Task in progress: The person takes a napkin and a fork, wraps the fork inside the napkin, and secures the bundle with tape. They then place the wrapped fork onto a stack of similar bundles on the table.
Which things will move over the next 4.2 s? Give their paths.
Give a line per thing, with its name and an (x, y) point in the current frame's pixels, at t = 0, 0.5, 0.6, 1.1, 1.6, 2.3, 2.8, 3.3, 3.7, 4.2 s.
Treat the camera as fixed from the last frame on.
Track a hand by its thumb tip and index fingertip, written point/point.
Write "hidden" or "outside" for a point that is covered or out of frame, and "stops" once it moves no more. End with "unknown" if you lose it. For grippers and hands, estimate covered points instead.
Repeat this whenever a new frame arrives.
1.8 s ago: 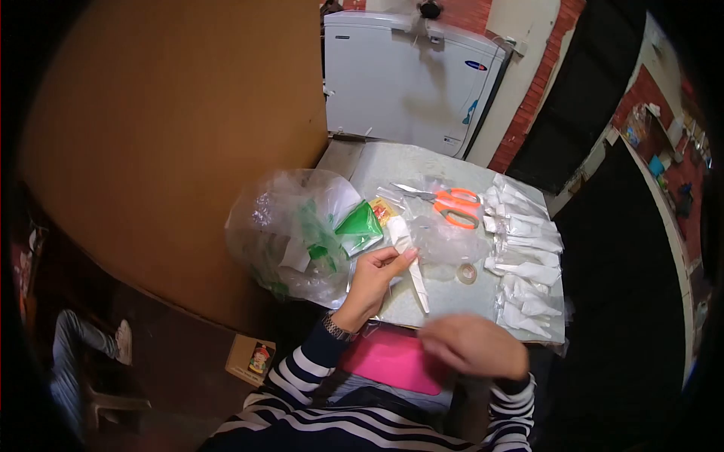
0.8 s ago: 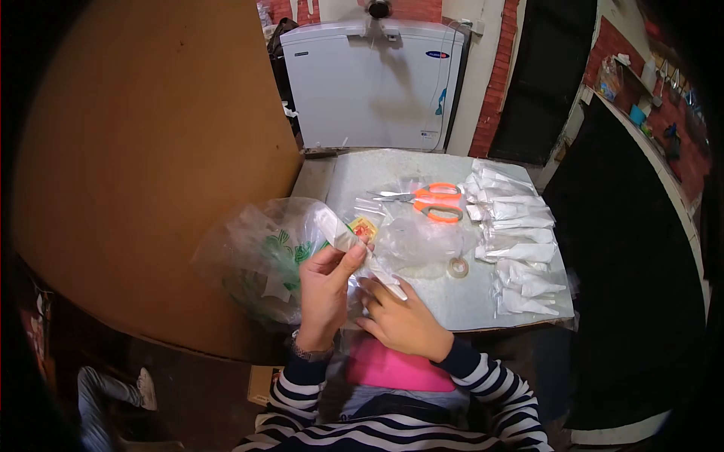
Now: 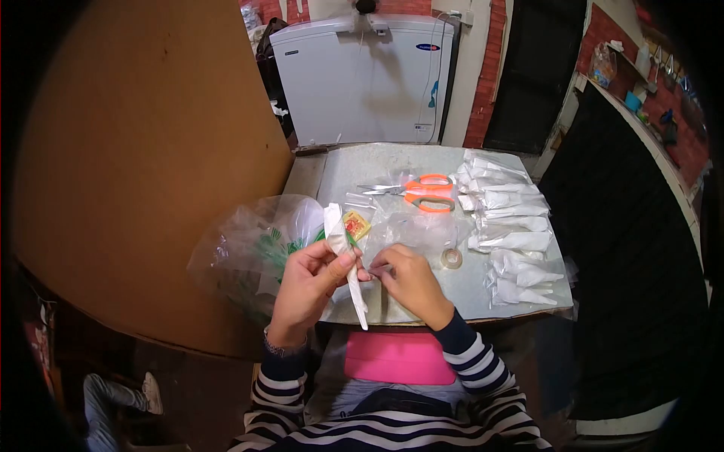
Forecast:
fork wrapped in white napkin: (346, 263) (369, 245) (370, 241) (377, 187) (406, 181) (382, 182) (349, 158) (332, 152) stops
clear plastic sleeve: (372, 288) (380, 248) (385, 248) (399, 213) (438, 195) (403, 185) (390, 153) (385, 144) (387, 137) (388, 139)
left hand: (350, 255)/(358, 251) (374, 241)/(377, 238) (376, 240)/(379, 239) (387, 187)/(378, 182) (417, 185)/(417, 182) (384, 173)/(390, 174) (343, 148)/(351, 148) (321, 142)/(328, 138) stops
right hand: (376, 272)/(378, 269) (387, 231)/(383, 228) (385, 227)/(378, 222) (390, 184)/(384, 174) (418, 170)/(416, 161) (396, 193)/(398, 180) (412, 196)/(413, 187) (438, 186)/(437, 184) (456, 155)/(455, 154) (463, 153)/(460, 159)

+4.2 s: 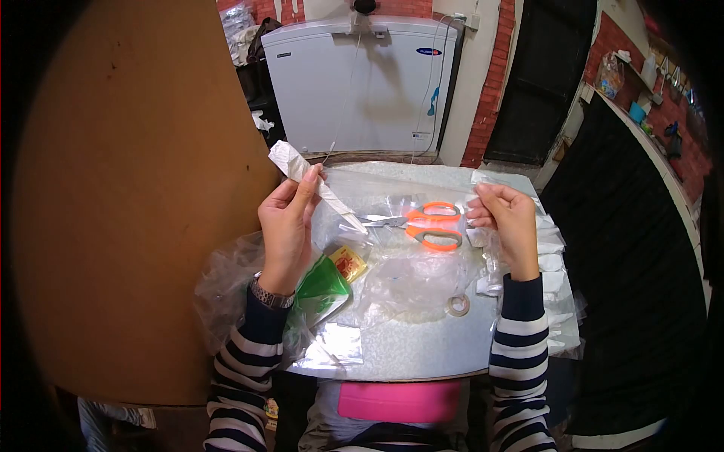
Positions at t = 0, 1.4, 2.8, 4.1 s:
fork wrapped in white napkin: (320, 186) (385, 238) (388, 244) (400, 257)
clear plastic sleeve: (396, 189) (409, 263) (422, 303) (384, 301)
left hand: (310, 176)/(319, 168) (390, 230)/(395, 232) (386, 227)/(397, 232) (367, 224)/(389, 229)
right hand: (480, 187)/(474, 192) (413, 229)/(409, 220) (411, 237)/(415, 227) (407, 249)/(400, 237)

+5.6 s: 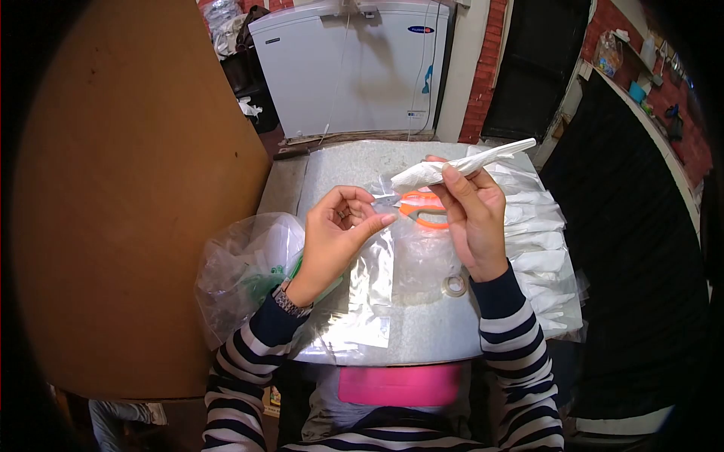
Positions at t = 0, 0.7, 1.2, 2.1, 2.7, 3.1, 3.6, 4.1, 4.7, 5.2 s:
fork wrapped in white napkin: (462, 166) (453, 169) (438, 180) (432, 179) (428, 180) (430, 179) (421, 182) (416, 185) (408, 190) (408, 208)
clear plastic sleeve: (372, 282) (373, 292) (371, 292) (368, 291) (372, 283) (369, 287) (360, 298) (346, 299) (350, 297) (352, 297)
left hand: (390, 220)/(372, 200) (392, 227)/(374, 215) (396, 233)/(386, 222) (399, 236)/(397, 208) (392, 228)/(389, 193) (394, 231)/(385, 189) (394, 225)/(387, 196) (391, 220)/(385, 194) (393, 222)/(402, 219) (399, 228)/(405, 223)
right hand: (452, 170)/(445, 160) (438, 181)/(431, 173) (419, 196)/(421, 197) (416, 194)/(417, 194) (416, 192)/(417, 194) (417, 190)/(417, 192) (406, 199)/(409, 201) (401, 205)/(403, 205) (397, 211)/(395, 199) (417, 192)/(439, 140)

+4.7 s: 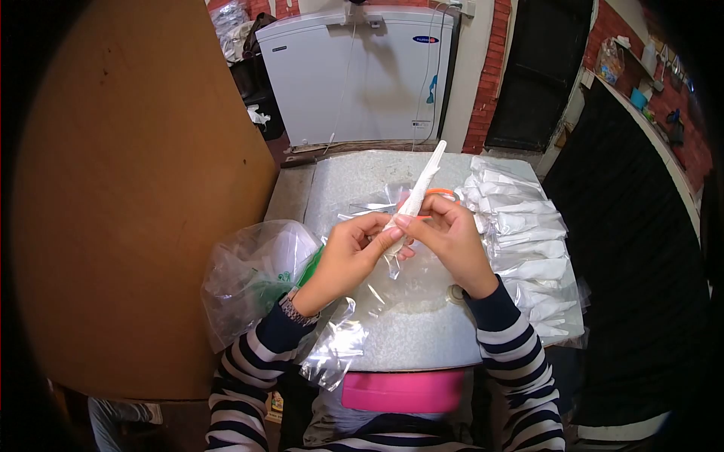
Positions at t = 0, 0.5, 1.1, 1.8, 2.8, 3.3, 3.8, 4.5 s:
fork wrapped in white napkin: (414, 200) (414, 217) (373, 274) (390, 282) (412, 250) (414, 249) (437, 207) (432, 211)
clear plastic sleeve: (356, 303) (359, 303) (369, 288) (397, 265) (418, 241) (421, 240) (448, 200) (444, 201)
left hand: (399, 231)/(408, 228) (405, 236)/(411, 231) (380, 214)/(379, 207) (420, 261)/(430, 262) (420, 260)/(427, 261) (418, 260)/(427, 261) (380, 209)/(408, 211) (396, 223)/(407, 213)
right hand: (403, 220)/(401, 208) (423, 202)/(444, 151) (387, 238)/(386, 214) (452, 189)/(445, 169) (445, 189)/(435, 192) (448, 185)/(440, 187) (495, 160)/(490, 156) (493, 157)/(485, 157)

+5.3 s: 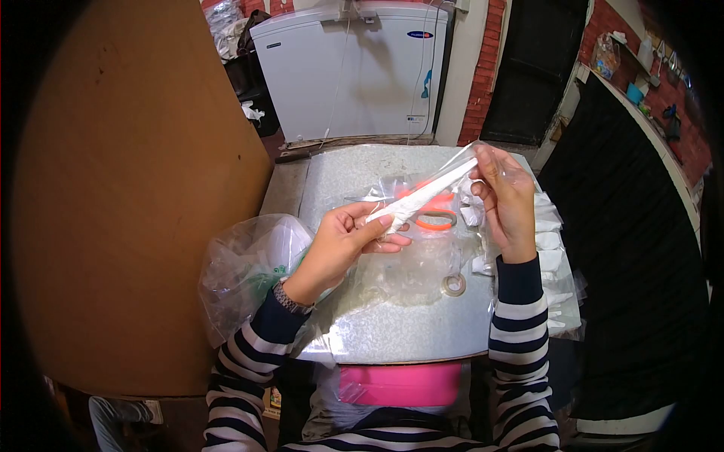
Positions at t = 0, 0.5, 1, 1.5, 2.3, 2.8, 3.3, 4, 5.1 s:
fork wrapped in white napkin: (421, 197) (422, 196) (422, 197) (516, 242) (535, 279) (546, 288) (533, 284) stops
clear plastic sleeve: (432, 189) (433, 188) (433, 189) (530, 243) (547, 281) (552, 283) (543, 285) stops
left hand: (389, 217)/(398, 210) (387, 215)/(395, 209) (388, 217)/(393, 208) (493, 252)/(485, 244) (535, 285)/(530, 259) (534, 330)/(547, 287) outside outside unknown
right hand: (484, 154)/(476, 149) (483, 156)/(471, 154) (487, 156)/(476, 152) (588, 229)/(582, 218) (588, 266)/(584, 270) (593, 266)/(595, 266) outside unknown

